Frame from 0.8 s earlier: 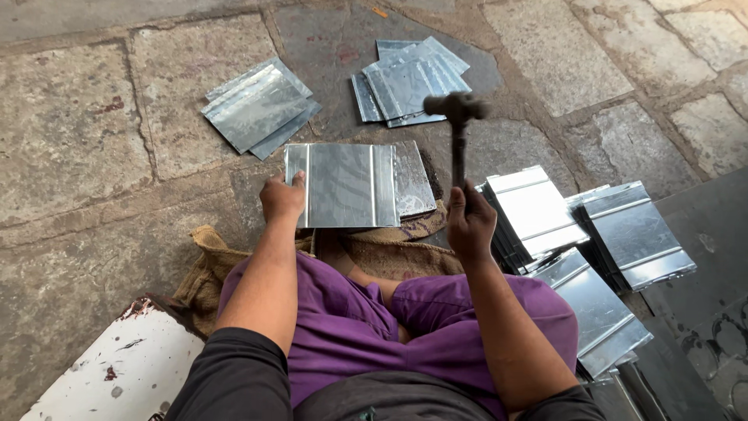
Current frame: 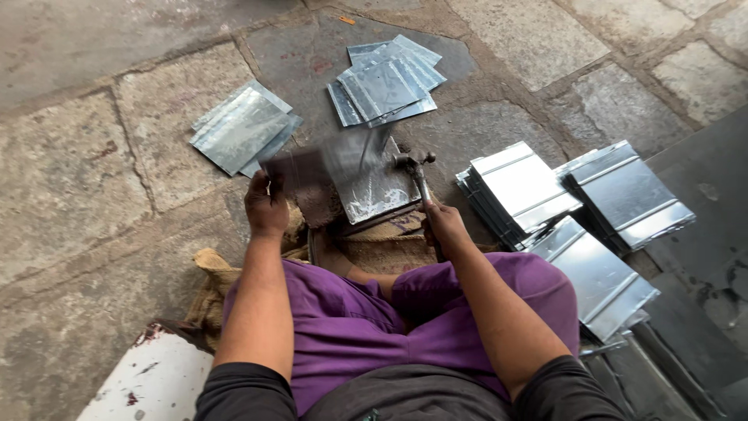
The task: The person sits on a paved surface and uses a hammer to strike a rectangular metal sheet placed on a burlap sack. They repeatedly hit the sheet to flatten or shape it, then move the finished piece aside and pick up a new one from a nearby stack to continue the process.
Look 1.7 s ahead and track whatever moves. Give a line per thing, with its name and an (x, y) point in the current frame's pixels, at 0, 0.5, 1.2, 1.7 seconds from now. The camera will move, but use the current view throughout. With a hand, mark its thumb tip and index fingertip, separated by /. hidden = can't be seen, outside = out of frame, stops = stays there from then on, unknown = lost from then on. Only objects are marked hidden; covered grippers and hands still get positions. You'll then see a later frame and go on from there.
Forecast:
ball-peen hammer: (421, 187) (427, 189) (468, 141) (470, 152)
ridged rectangular metal sheet: (327, 164) (348, 190) (330, 183) (334, 182)
left hand: (277, 177)/(280, 174) (293, 194)/(284, 196) (295, 186)/(287, 194) (298, 182)/(276, 188)
right hand: (430, 201)/(420, 212) (429, 201)/(422, 209) (455, 181)/(465, 162) (452, 188)/(459, 173)

